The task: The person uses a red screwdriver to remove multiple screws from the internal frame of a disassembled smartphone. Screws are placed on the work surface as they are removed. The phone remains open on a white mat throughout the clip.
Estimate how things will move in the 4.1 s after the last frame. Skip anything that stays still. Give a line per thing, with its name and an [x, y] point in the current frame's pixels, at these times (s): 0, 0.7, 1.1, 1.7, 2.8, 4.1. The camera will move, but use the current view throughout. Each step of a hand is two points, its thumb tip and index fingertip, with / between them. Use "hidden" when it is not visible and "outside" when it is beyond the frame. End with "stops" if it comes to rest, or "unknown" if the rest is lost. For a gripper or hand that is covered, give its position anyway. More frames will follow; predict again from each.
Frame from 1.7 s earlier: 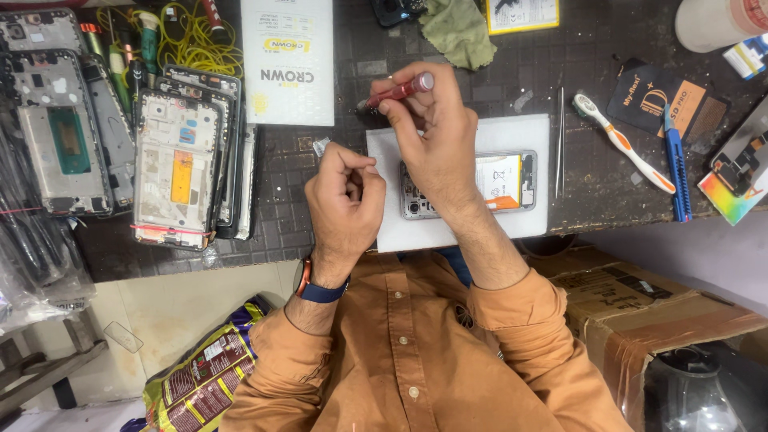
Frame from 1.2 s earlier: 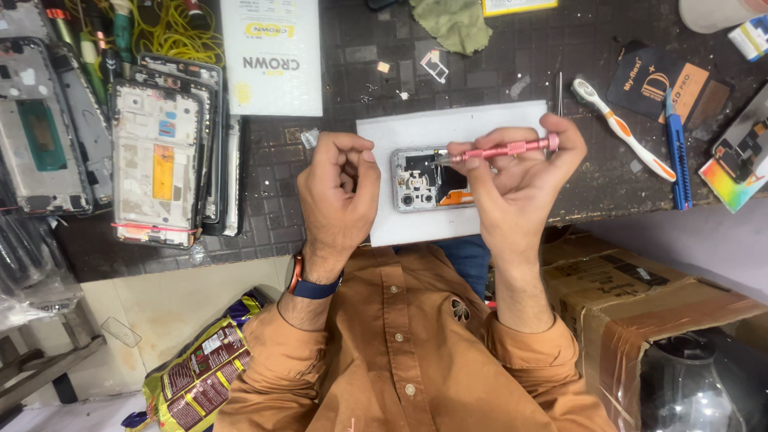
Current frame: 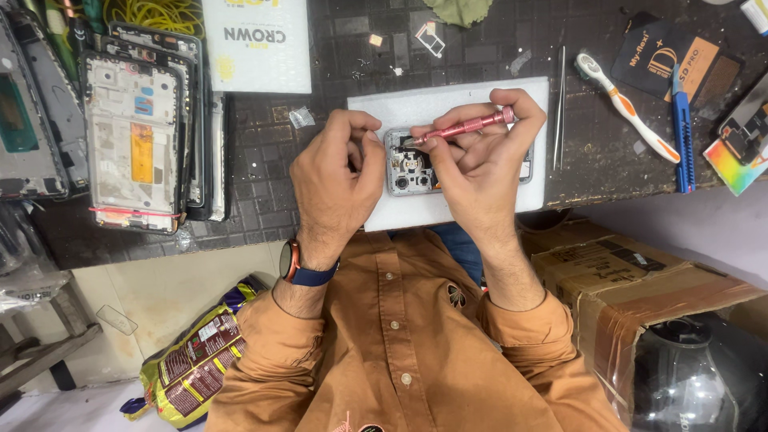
red precision screwdriver: [461, 128] hidden hidden hidden [413, 130] [450, 41]
left hand: [372, 134]/[370, 125] [371, 134]/[374, 124] [373, 140]/[385, 120] [368, 139]/[388, 122] [367, 139]/[383, 119] [356, 133]/[369, 129]
right hand: [437, 134]/[487, 98] [403, 166]/[394, 144] [410, 159]/[422, 138] [401, 158]/[436, 133] [407, 138]/[413, 109] [447, 11]/outside

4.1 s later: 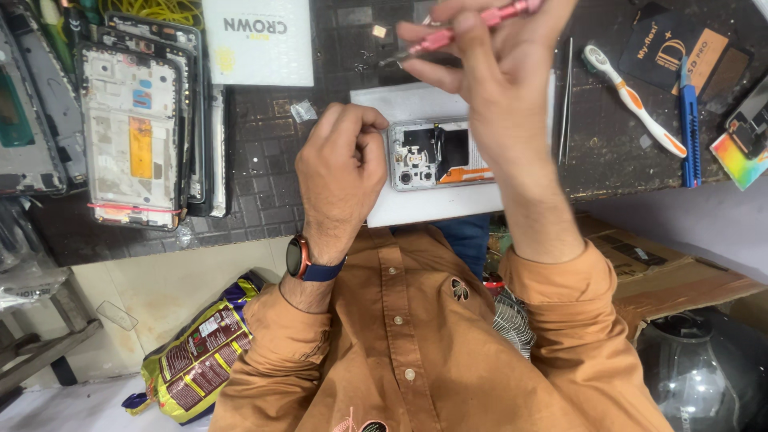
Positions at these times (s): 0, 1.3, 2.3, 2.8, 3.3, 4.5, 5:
red precision screwdriver: [462, 32] [498, 155] [473, 193] [462, 192] [459, 193] hidden [452, 184]
right hand: [460, 1]/outside [469, 165]/[533, 119] [443, 211]/[450, 199] [453, 204]/[504, 187] [461, 206]/[507, 193] [470, 198]/[490, 200] [450, 197]/[474, 183]

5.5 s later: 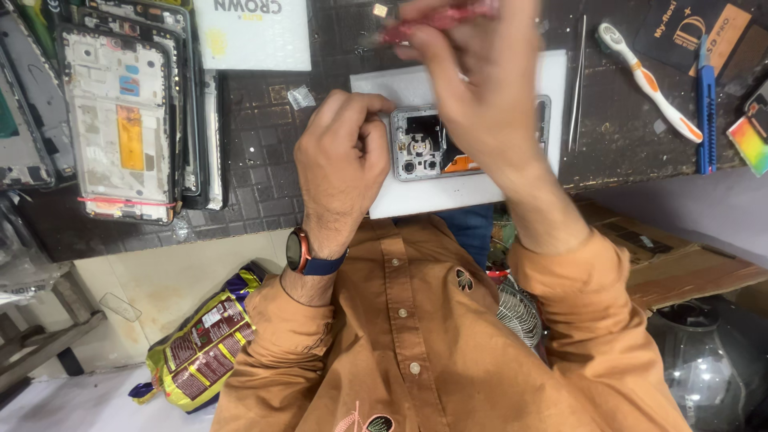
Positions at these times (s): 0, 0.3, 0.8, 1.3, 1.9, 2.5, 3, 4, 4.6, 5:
red precision screwdriver: [432, 22] [352, 11] [414, 24] [489, 142] [488, 165] [484, 167] [484, 171] [442, 193] [437, 191] [433, 190]
left hand: [364, 115]/[382, 105] [362, 118]/[370, 108] [359, 116]/[375, 103] [365, 124]/[381, 107] [367, 129]/[382, 111] stops
right hand: [415, 21]/outside outside [420, 11]/outside [477, 144]/[523, 116] [470, 169]/[518, 140] [468, 171]/[515, 144] [467, 173]/[515, 148] [420, 188]/[445, 173] [417, 187]/[420, 168] [429, 195]/[449, 181]

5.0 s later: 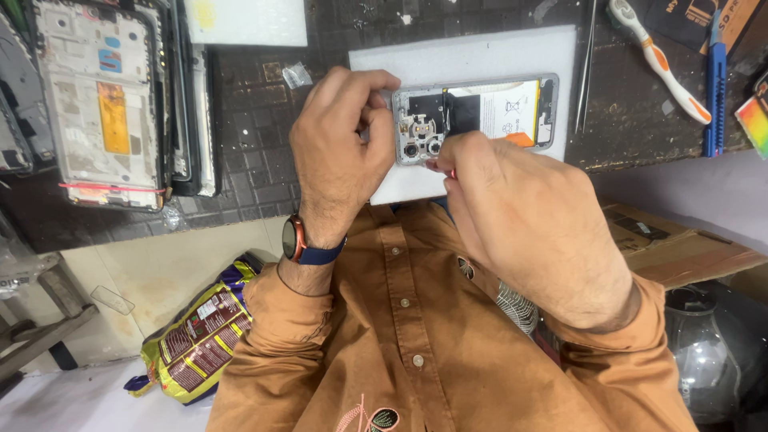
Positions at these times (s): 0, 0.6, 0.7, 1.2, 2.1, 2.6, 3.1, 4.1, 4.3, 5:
red precision screwdriver: [446, 170] [441, 167] [441, 168] [438, 167] [439, 172] [453, 162] [510, 100] [575, 164] stops
left hand: [371, 107]/[391, 83] [374, 107]/[397, 79] [373, 105]/[397, 79] [376, 106]/[396, 81] [376, 101]/[397, 83] [374, 102]/[394, 82] [376, 62]/[352, 36] outside/[347, 2] [374, 4]/outside outside/[336, 4]
right hand: [441, 176]/[464, 161] [435, 176]/[482, 171] [435, 176]/[482, 170] [440, 175]/[467, 158] [448, 185]/[474, 186] [442, 174]/[463, 142] [498, 95]/[560, 65] [565, 153]/[616, 153] stops

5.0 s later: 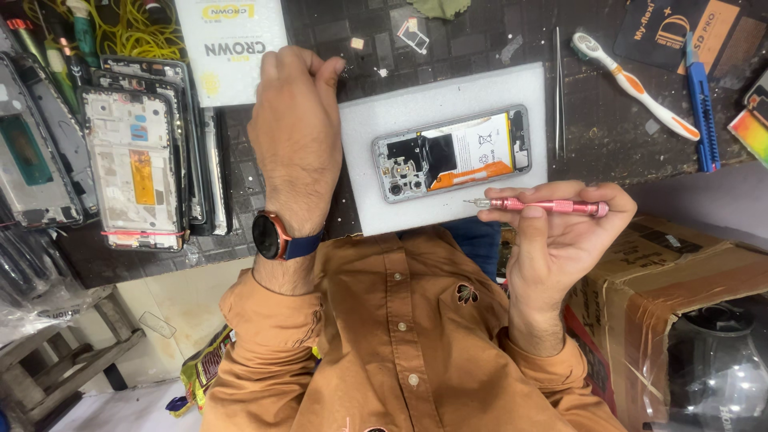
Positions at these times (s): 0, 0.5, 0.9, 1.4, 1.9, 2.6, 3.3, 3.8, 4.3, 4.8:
red precision screwdriver: [540, 205] [533, 199] [557, 266] [538, 270] [529, 280] [503, 186] [453, 156] [424, 161] [424, 152] [434, 147]
left hand: [336, 64]/[315, 80] [296, 78]/[321, 95] [397, 197]/[422, 222] [421, 213]/[440, 229] [426, 217]/[443, 227] [399, 212]/[340, 156] [415, 212]/[359, 141] stops
right hand: [530, 196]/[580, 190] [507, 201]/[601, 158] [502, 256]/[685, 267] [486, 247]/[647, 280] [464, 257]/[625, 290] [472, 181]/[583, 167] [425, 142]/[493, 109] [420, 160]/[436, 139] [420, 164]/[442, 134] [416, 156]/[457, 130]

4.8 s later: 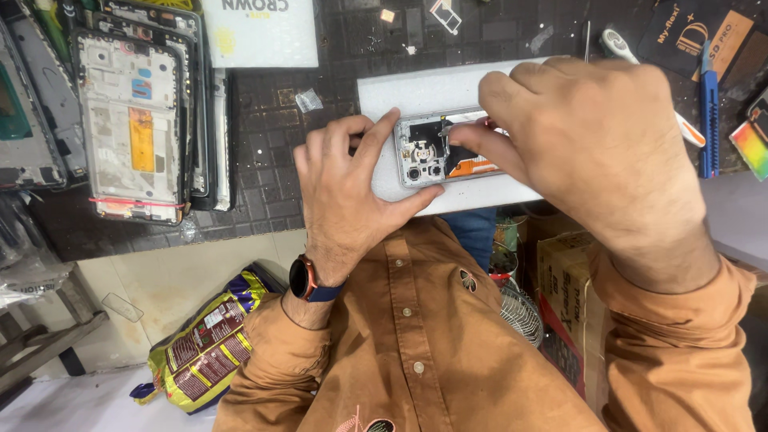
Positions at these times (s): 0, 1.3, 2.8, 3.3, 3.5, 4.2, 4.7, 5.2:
red precision screwdriver: [482, 125] [454, 135] [443, 42] [484, 150] [475, 152] [467, 151] [471, 154] [477, 159]
right hand: [462, 133]/[510, 109] [450, 146]/[488, 121] [438, 35]/[470, 3] [472, 158]/[517, 117] [460, 160]/[503, 120] [452, 158]/[492, 121] [451, 162]/[493, 130] [456, 162]/[498, 136]

